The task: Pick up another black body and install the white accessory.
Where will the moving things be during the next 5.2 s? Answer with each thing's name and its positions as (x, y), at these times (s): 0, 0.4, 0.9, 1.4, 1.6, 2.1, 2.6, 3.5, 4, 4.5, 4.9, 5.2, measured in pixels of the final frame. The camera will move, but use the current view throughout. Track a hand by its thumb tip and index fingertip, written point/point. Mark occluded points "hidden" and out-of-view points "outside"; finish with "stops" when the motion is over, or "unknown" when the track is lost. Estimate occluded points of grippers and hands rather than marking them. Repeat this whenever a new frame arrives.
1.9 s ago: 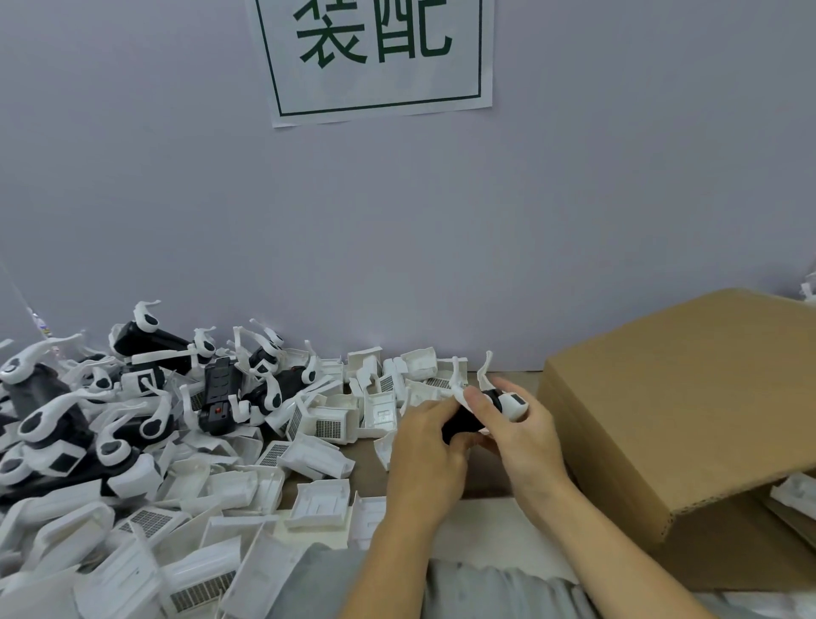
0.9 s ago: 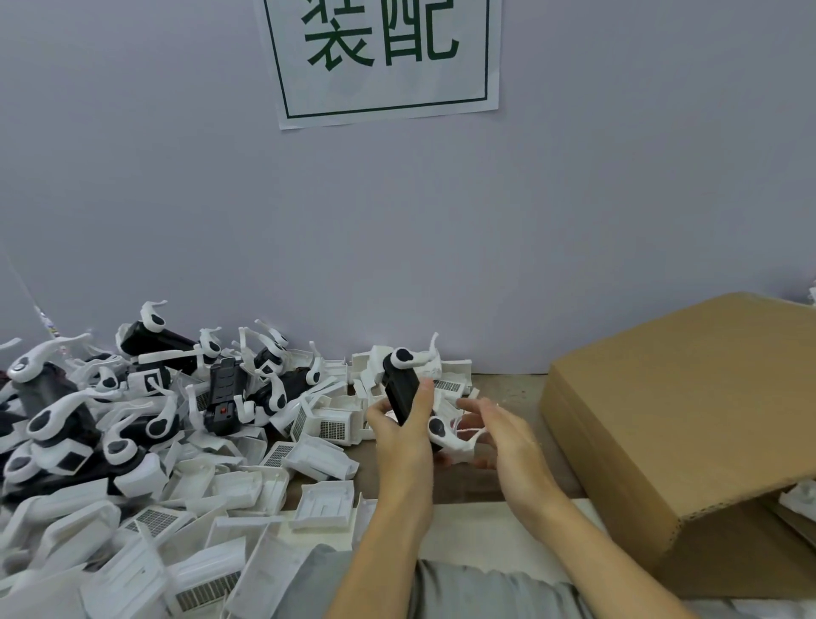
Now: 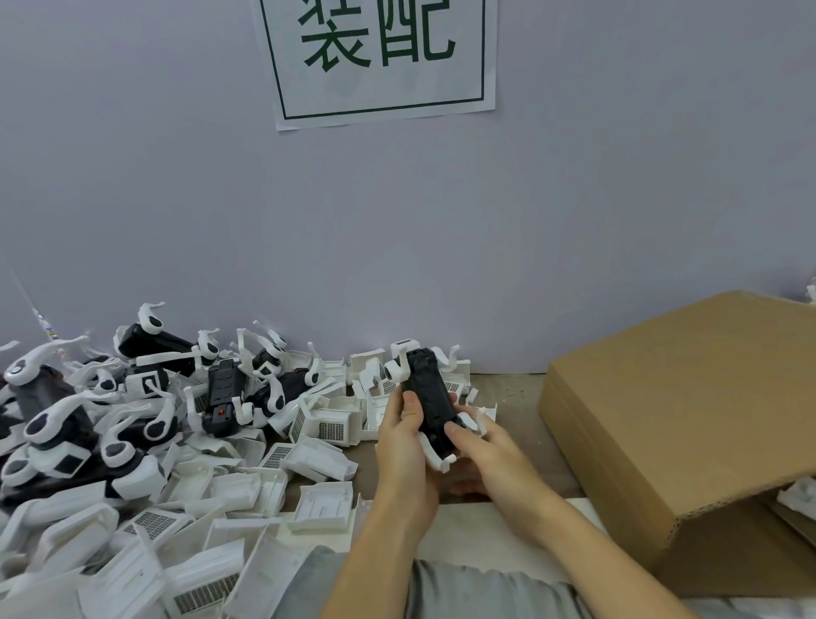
black robot dog body with white legs: (432, 402) (434, 404) (437, 403) (438, 406) (437, 405) (437, 405) (436, 407) (411, 399) (428, 388) (385, 386) (378, 390) (397, 389)
white cover with grid panel: hidden hidden hidden hidden hidden hidden hidden hidden hidden (442, 444) (453, 459) (473, 429)
left hand: (413, 391)/(435, 380) (414, 395)/(433, 383) (416, 394)/(438, 383) (418, 396)/(441, 386) (416, 395)/(440, 387) (420, 394)/(445, 390) (415, 395)/(444, 393) (413, 395)/(415, 388) (438, 377)/(433, 393) (384, 382)/(381, 381) (375, 385)/(377, 389) (405, 387)/(405, 386)
right hand: (437, 424)/(423, 410) (441, 437)/(423, 409) (442, 440)/(436, 409) (446, 443)/(433, 416) (450, 451)/(432, 421) (439, 441)/(430, 417) (449, 455)/(430, 427) (472, 417)/(465, 385) (441, 413)/(436, 399) (465, 424)/(463, 391) (441, 455)/(443, 426) (458, 426)/(468, 404)

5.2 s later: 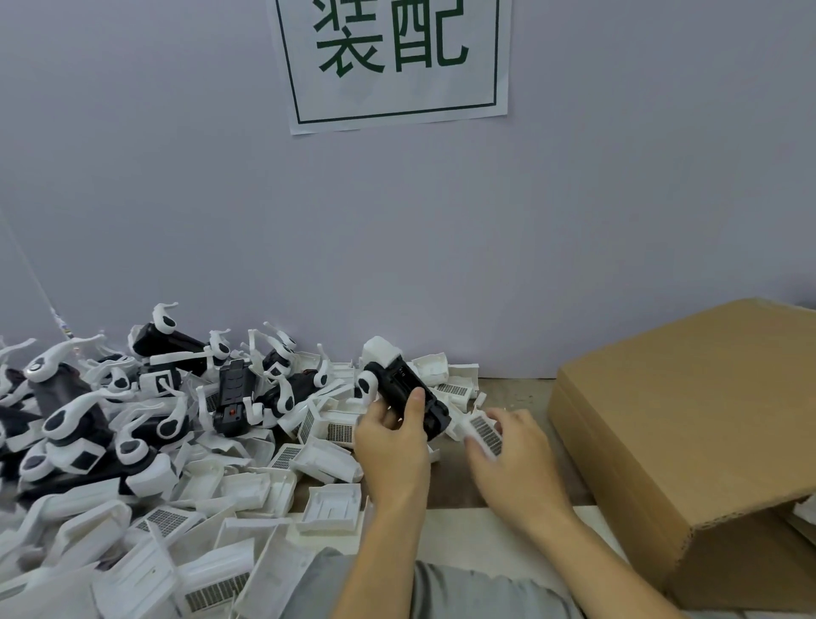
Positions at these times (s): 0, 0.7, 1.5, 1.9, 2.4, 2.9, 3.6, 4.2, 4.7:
black robot dog body with white legs: (407, 392) (464, 404) (462, 413) (458, 414) (477, 424) (480, 425) (465, 405) (440, 409) (443, 411)
white cover with grid panel: (482, 434) (482, 410) (475, 416) (462, 418) (477, 427) (479, 429) (465, 403) (422, 411) (428, 413)
left hand: (415, 391)/(414, 390) (456, 390)/(479, 385) (468, 396)/(483, 393) (456, 394)/(471, 391) (464, 394)/(489, 418) (470, 402)/(479, 443) (458, 403)/(475, 425) (454, 385)/(462, 398) (425, 404)/(452, 403)
right hand: (467, 431)/(477, 409) (465, 406)/(474, 385) (460, 411)/(473, 393) (449, 421)/(459, 406) (487, 395)/(463, 411) (484, 399)/(467, 409) (477, 404)/(460, 406) (452, 424)/(434, 415) (476, 414)/(456, 397)

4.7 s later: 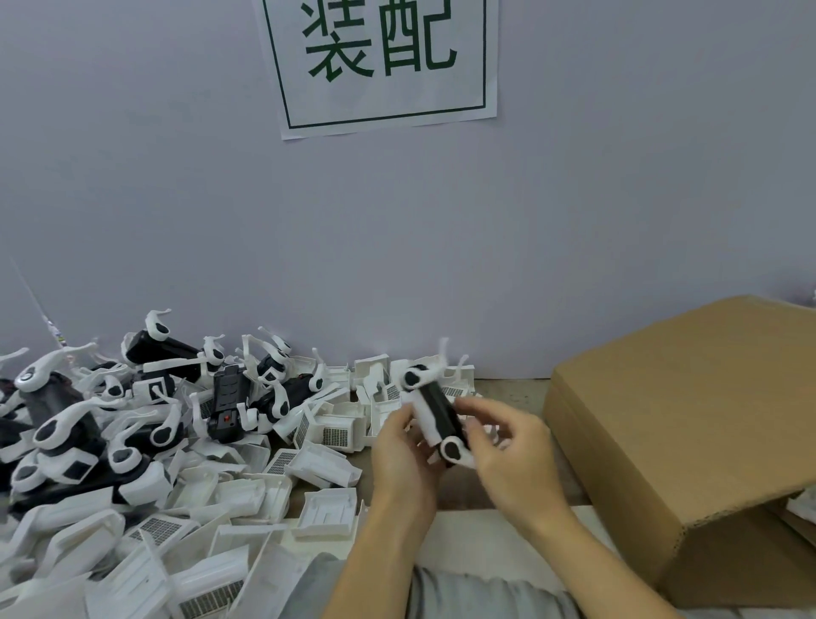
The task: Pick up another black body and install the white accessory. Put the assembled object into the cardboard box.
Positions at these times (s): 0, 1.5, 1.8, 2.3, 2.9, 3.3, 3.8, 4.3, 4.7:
black robot dog body with white legs: (437, 413) (671, 276) hidden hidden hidden hidden hidden hidden hidden
black robot dog body with white legs: (289, 394) (289, 394) (289, 394) (289, 394) (292, 387) (341, 310) (449, 426) (458, 411) (448, 410)
left hand: (420, 406)/(446, 405) (440, 420)/(452, 423) (446, 421)/(462, 428) (358, 381)/(366, 361) (280, 400)/(284, 389) (331, 283)/(332, 297) (406, 388)/(422, 402) (454, 394)/(470, 405) (456, 394)/(460, 400)
right hand: (470, 416)/(450, 399) (692, 269)/(656, 252) (702, 281)/(651, 282) (462, 451)/(439, 445) (460, 465)/(436, 462) (464, 449)/(441, 446) (452, 437)/(439, 411) (440, 454)/(444, 400) (438, 461)/(456, 441)

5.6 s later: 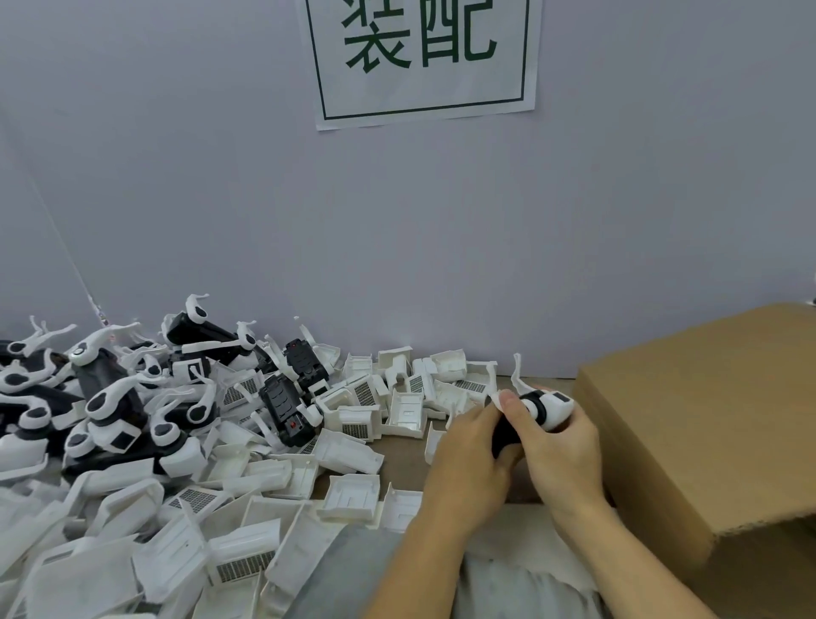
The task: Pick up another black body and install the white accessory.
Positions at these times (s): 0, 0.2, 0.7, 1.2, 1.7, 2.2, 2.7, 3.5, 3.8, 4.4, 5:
black robot dog body with white legs: (525, 419) (530, 419) (426, 403) (453, 397) (472, 408) (473, 409) (471, 411) (469, 410) (469, 411) (452, 404) (420, 413)
left hand: (510, 439)/(520, 407) (516, 441)/(521, 415) (412, 375)/(448, 392) (438, 390)/(460, 384) (459, 391)/(477, 391) (460, 396)/(474, 387) (456, 398)/(469, 389) (452, 396)/(468, 393) (453, 398)/(467, 397) (433, 387)/(448, 385) (413, 385)/(420, 387)
right hand: (500, 396)/(517, 397) (510, 387)/(531, 397) (526, 397)/(517, 381) (475, 427)/(458, 414) (474, 440)/(463, 414) (481, 449)/(465, 407) (476, 439)/(464, 409) (472, 432)/(464, 408) (478, 445)/(462, 420) (496, 423)/(476, 395) (519, 434)/(516, 429)

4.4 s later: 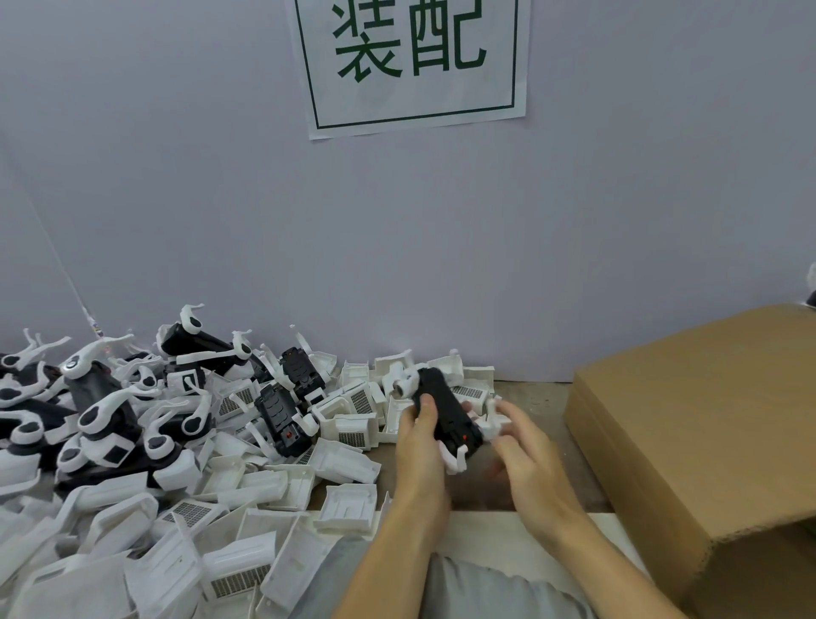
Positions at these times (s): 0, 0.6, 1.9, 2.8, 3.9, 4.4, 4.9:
black robot dog body with white legs: (446, 412) (416, 421) (425, 417) (471, 421) (490, 410) (506, 413) (497, 417)
white cover with grid panel: (507, 428) (508, 432) (520, 447) (507, 429) (511, 411) (517, 412) (505, 421)
left hand: (429, 394)/(444, 391) (409, 393)/(416, 394) (411, 384)/(408, 400) (507, 421)/(482, 396) (485, 425)/(462, 388) (494, 432)/(488, 378) (489, 414)/(482, 380)
right hand: (492, 429)/(472, 402) (516, 440)/(513, 435) (541, 413)/(513, 412) (529, 399)/(512, 401) (503, 399)/(507, 393) (500, 400)/(517, 392) (487, 413)/(508, 404)

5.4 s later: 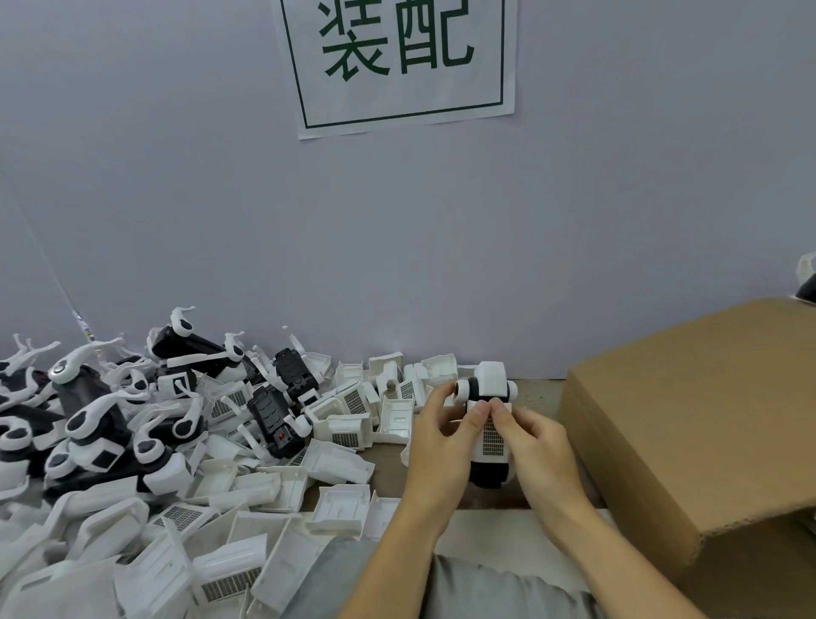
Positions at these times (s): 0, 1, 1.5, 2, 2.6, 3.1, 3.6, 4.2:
black robot dog body with white legs: (490, 425) (478, 418) (473, 413) (481, 401) (477, 415) (467, 442) (486, 407) (501, 386)
white cover with grid panel: (490, 431) (479, 416) (470, 404) (476, 388) (483, 400) (483, 428) hidden hidden
left hand: (485, 399)/(481, 378) (481, 404)/(468, 389) (481, 418)/(437, 377) (433, 392)/(441, 391) (433, 391)/(434, 385) (439, 392)/(436, 399) (449, 367)/(446, 364) (417, 425)/(446, 431)
right hand: (491, 401)/(472, 407) (493, 400)/(469, 416) (489, 405)/(484, 394) (479, 413)/(489, 394) (508, 395)/(498, 403) (482, 455)/(474, 445) (493, 419)/(474, 420) (505, 385)/(490, 408)

